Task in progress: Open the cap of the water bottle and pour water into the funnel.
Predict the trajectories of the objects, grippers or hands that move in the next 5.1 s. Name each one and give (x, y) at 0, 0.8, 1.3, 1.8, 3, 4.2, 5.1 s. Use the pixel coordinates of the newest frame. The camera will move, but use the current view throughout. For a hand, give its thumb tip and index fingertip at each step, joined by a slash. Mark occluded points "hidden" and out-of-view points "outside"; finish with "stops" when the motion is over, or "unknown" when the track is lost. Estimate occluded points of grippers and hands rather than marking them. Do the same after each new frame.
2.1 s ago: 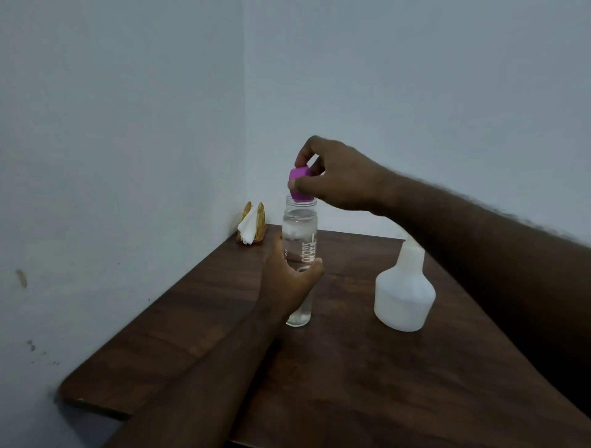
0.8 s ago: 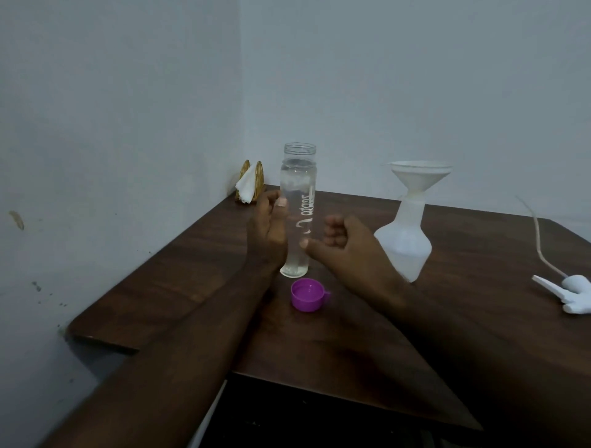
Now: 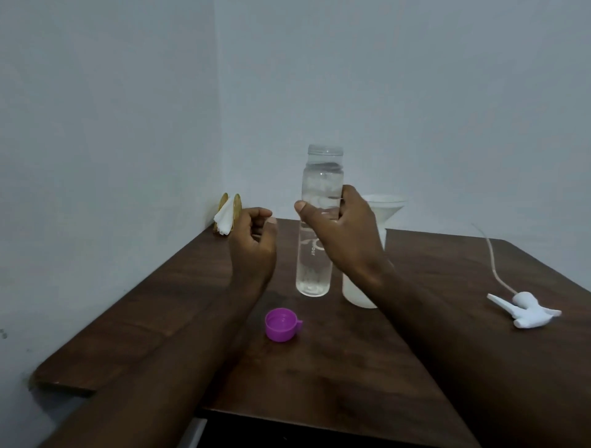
clear water bottle: (319, 222) (448, 266) (448, 266) (445, 267) (464, 237) (479, 224) (480, 221)
left hand: (271, 218)/(272, 214) (393, 257)/(369, 241) (358, 229)/(353, 228) (353, 193)/(358, 209) (360, 195)/(359, 205) stops
right hand: (300, 201)/(316, 195) (430, 246)/(443, 241) (429, 251)/(445, 242) (424, 251)/(442, 243) (439, 244)/(446, 217) (450, 230)/(451, 188) (451, 230)/(449, 190)

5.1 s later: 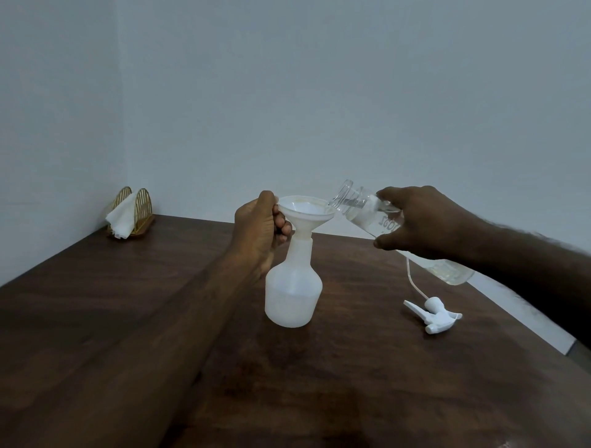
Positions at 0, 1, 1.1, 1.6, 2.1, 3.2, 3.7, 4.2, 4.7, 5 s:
clear water bottle: (400, 231) (402, 228) (402, 227) (402, 226) (403, 226) (404, 219) (405, 218) (404, 216) stops
right hand: (373, 240)/(372, 197) (375, 236)/(371, 194) (375, 234)/(371, 193) (374, 235)/(370, 197) (376, 235)/(372, 194) (381, 229)/(373, 187) (380, 229)/(371, 186) (382, 227)/(372, 185) stops

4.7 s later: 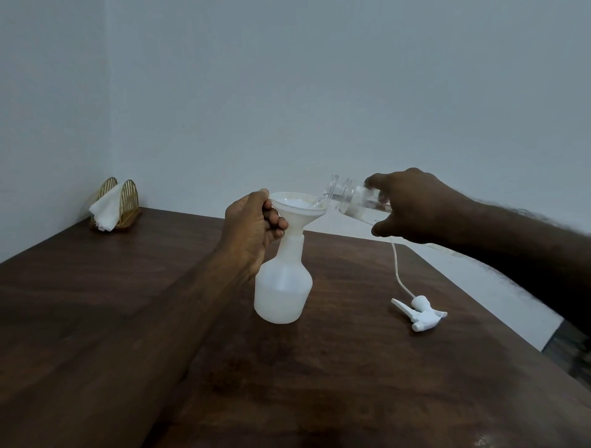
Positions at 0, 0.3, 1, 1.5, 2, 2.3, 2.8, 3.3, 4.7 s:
clear water bottle: (396, 213) (396, 212) (397, 210) (396, 209) (397, 208) (396, 206) (398, 205) (399, 204) (402, 190)
right hand: (375, 224)/(365, 182) (376, 223)/(365, 182) (376, 223)/(363, 180) (376, 222)/(363, 179) (377, 222)/(363, 180) (378, 222)/(366, 185) (379, 219)/(365, 181) (382, 216)/(367, 180) (383, 196)/(364, 167)

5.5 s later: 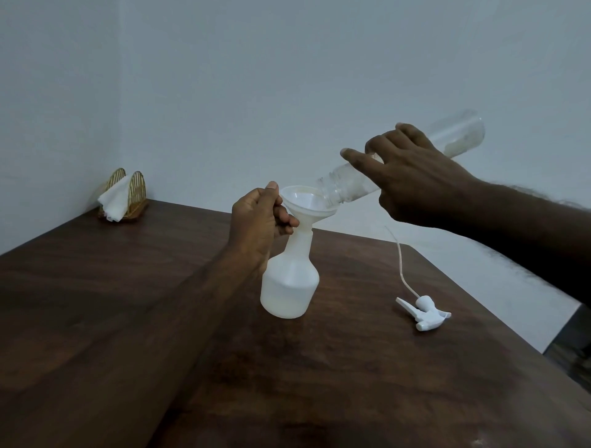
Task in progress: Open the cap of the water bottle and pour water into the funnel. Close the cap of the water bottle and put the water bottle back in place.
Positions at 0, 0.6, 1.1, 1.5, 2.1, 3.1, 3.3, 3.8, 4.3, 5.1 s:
purple bottle cap: hidden hidden hidden hidden hidden hidden hidden (170, 345) (179, 332) (279, 166)
clear water bottle: (403, 158) (395, 144) (395, 144) (395, 142) (400, 151) (390, 193) (368, 227) (284, 282) (258, 287) (259, 295)
white plastic funnel: (308, 203) (305, 202) (304, 204) (302, 204) (302, 204) (306, 207) (320, 222) stops
left hand: (273, 184)/(281, 203) (275, 183)/(281, 202) (275, 183)/(282, 202) (275, 184)/(281, 202) (275, 185)/(279, 202) (274, 185)/(279, 205) (260, 181)/(277, 211) (227, 256)/(212, 268) (191, 347)/(194, 305) (307, 189)/(252, 136)
right hand: (394, 181)/(354, 146) (393, 161)/(352, 142) (391, 166)/(364, 134) (396, 154)/(364, 136) (397, 167)/(373, 139) (376, 209)/(386, 163) (349, 229)/(372, 201) (264, 285)/(287, 242) (233, 287)/(264, 250) (283, 115)/(276, 159)

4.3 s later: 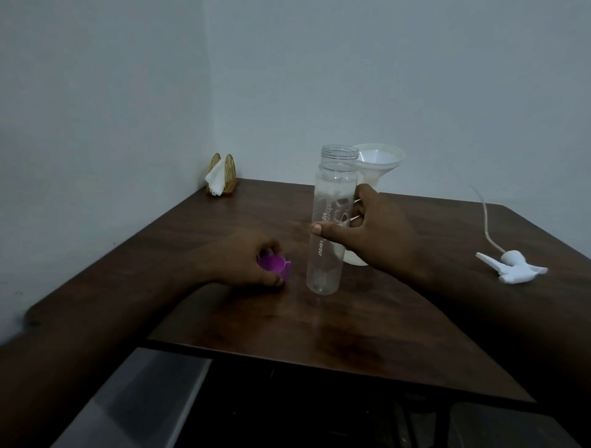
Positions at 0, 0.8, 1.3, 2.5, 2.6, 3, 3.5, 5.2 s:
purple bottle cap: (273, 267) (341, 116) (352, 145) (335, 158) (332, 157) (338, 156) (335, 157) (268, 121)
clear water bottle: (331, 220) (331, 222) (334, 223) (328, 225) (327, 226) (329, 229) (327, 230) (267, 159)
left hand: (283, 277)/(283, 249) (366, 134)/(320, 97) (370, 204)/(346, 173) (360, 206)/(338, 172) (359, 205)/(337, 173) (354, 213)/(350, 196) (358, 212)/(343, 181) (264, 200)/(251, 180)
right hand: (312, 225)/(335, 199) (341, 72)/(339, 112) (356, 146)/(332, 124) (326, 113)/(331, 131) (340, 82)/(356, 123) (309, 170)/(302, 142) (309, 159)/(310, 135) (258, 184)/(276, 180)

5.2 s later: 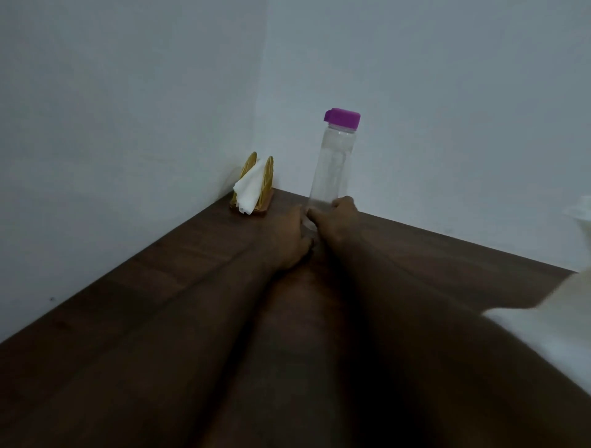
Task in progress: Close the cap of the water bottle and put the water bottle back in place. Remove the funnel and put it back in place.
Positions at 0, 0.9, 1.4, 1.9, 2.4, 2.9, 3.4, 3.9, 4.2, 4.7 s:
white plastic funnel: (582, 214) (582, 214) (582, 214) (538, 220) (513, 220) (539, 222) (555, 213) outside outside outside
left hand: (315, 235)/(299, 200) (311, 230)/(304, 209) (351, 301)/(362, 259) outside/(563, 258) outside/(552, 258) outside/(561, 264) outside/(559, 265) outside/(555, 262) outside/(559, 265) outside/(557, 261)

